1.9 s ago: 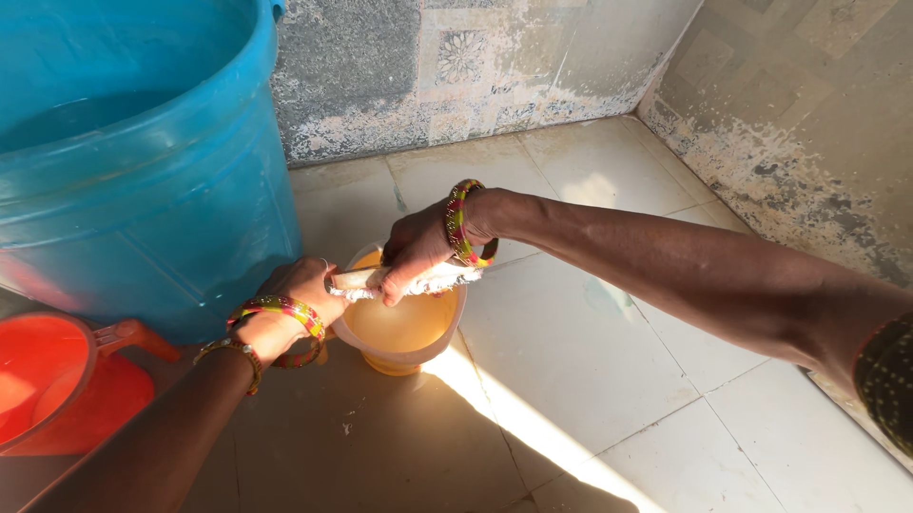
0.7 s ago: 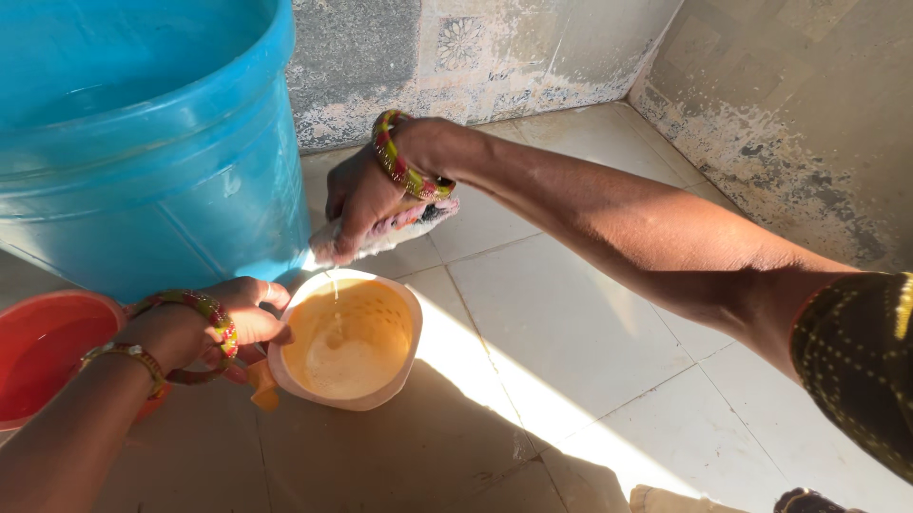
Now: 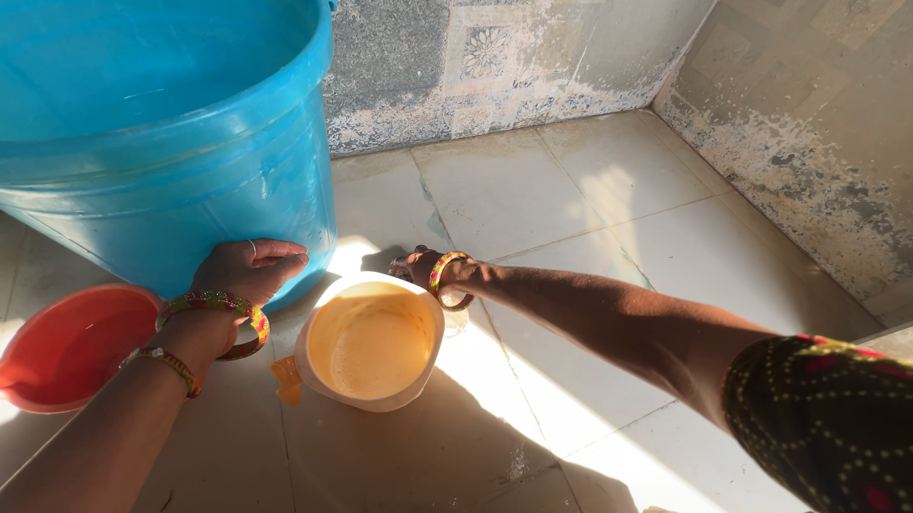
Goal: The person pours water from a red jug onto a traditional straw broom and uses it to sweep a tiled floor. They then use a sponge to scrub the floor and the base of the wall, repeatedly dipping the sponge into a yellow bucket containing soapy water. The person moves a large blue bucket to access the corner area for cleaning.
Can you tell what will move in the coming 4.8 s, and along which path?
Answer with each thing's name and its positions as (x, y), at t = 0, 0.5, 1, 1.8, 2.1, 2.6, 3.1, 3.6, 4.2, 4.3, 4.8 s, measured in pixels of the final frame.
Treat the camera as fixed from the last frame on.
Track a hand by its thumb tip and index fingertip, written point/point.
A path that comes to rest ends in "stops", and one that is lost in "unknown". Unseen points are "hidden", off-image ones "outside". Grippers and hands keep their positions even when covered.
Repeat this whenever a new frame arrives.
large blue plastic bucket: (164, 135) (120, 138) (79, 121) (290, 125) (395, 109) (536, 74) (558, 77) (586, 84) stops
small yellow bucket with white rim: (371, 343) (371, 343) (371, 343) (371, 343) (371, 343) (371, 343) (371, 343) (371, 343) (404, 353) (396, 353) (294, 298)
worn beige scrubbing sponge: (447, 313) (449, 327) (449, 327) (449, 327) (449, 327) (449, 327) (449, 327) (449, 327) (403, 283) (395, 276) (355, 239)
left hand: (302, 261)/(297, 256) (250, 275)/(239, 295) (280, 256)/(256, 210) (352, 213)/(325, 225) (434, 191)/(389, 218) (592, 138)/(523, 176) (568, 135)/(509, 163) (463, 206)/(433, 200) (365, 336)/(324, 336) (358, 325)/(332, 326) (236, 311)/(228, 338)
right hand: (417, 302)/(393, 273) (335, 85)/(325, 139) outside/(291, 59) (407, 96)/(407, 129) (517, 84)/(505, 121) (693, 37)/(670, 68) (715, 81)/(668, 108) (468, 245)/(471, 237) (443, 351)/(433, 277) (446, 362)/(417, 311) (351, 283)/(346, 235)

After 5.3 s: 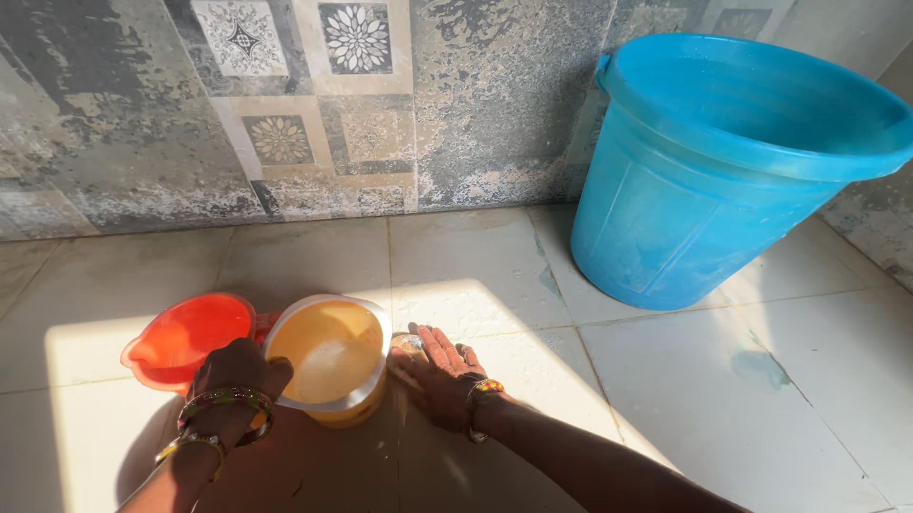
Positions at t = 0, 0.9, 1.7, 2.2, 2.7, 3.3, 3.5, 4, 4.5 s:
small yellow bucket with white rim: (328, 358) (280, 339) (302, 306) (300, 293) (301, 278) (292, 266) (288, 273) (279, 363) (245, 354)
worn beige scrubbing sponge: (409, 349) (367, 316) (350, 253) (390, 299) (393, 232) (357, 229) (419, 226) (343, 289) (316, 303)
left hand: (282, 369)/(260, 376) (247, 361)/(231, 377) (254, 328)/(232, 291) (314, 317)/(265, 292) (331, 329)/(280, 328) (325, 317)/(276, 317) (325, 319)/(272, 320) (299, 434)/(249, 395) (269, 411)/(211, 390)
right hand: (410, 393)/(394, 354) (370, 355)/(359, 313) (352, 290)/(336, 252) (405, 327)/(380, 299) (395, 255)/(390, 231) (363, 253)/(350, 229) (420, 246)/(412, 223) (349, 321)/(331, 291) (323, 333)/(299, 305)

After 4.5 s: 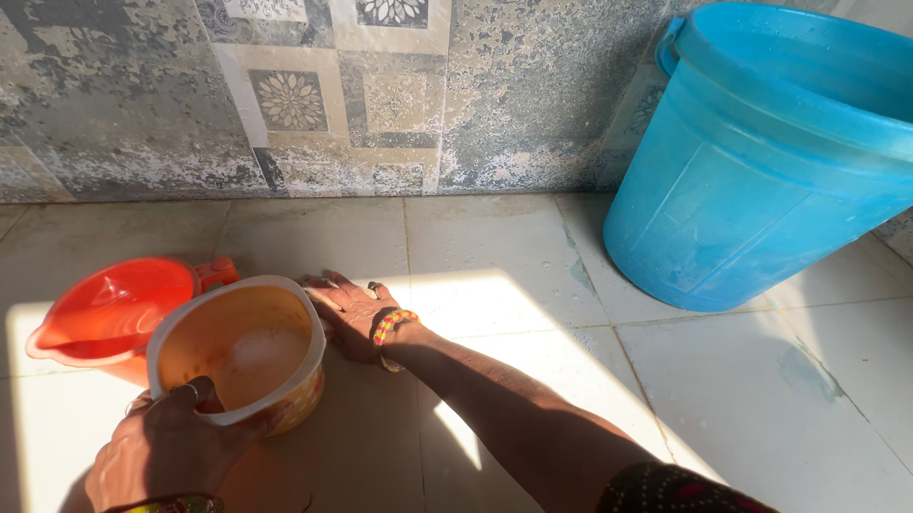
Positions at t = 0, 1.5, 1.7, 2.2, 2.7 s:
small yellow bucket with white rim: (238, 358) (216, 346) (216, 350) (248, 329) (237, 325)
worn beige scrubbing sponge: (320, 295) (347, 313) (368, 370) (378, 285) (397, 327)
left hand: (266, 421)/(198, 394) (267, 399)/(189, 398) (269, 402)/(199, 411) (282, 421)/(218, 394) (291, 377)/(228, 383)
right hand: (328, 329)/(300, 296) (362, 345)/(334, 304) (382, 412)/(350, 373) (381, 317)/(366, 279) (410, 367)/(385, 321)

